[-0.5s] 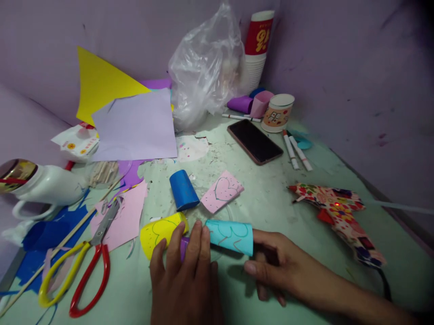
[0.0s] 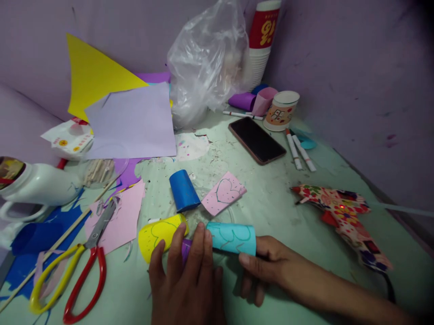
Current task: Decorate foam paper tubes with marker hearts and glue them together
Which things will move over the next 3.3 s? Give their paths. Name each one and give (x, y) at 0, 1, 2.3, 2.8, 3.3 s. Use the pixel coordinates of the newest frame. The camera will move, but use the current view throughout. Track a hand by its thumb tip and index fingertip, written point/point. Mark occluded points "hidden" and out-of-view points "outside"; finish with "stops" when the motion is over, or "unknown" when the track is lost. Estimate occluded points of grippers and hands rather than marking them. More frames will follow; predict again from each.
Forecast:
purple foam paper tube: (187, 255) (189, 277) stops
right hand: (233, 259)/(220, 264) (275, 255)/(271, 238) (221, 265)/(204, 264) (210, 232)/(186, 218) (261, 217)/(244, 197)

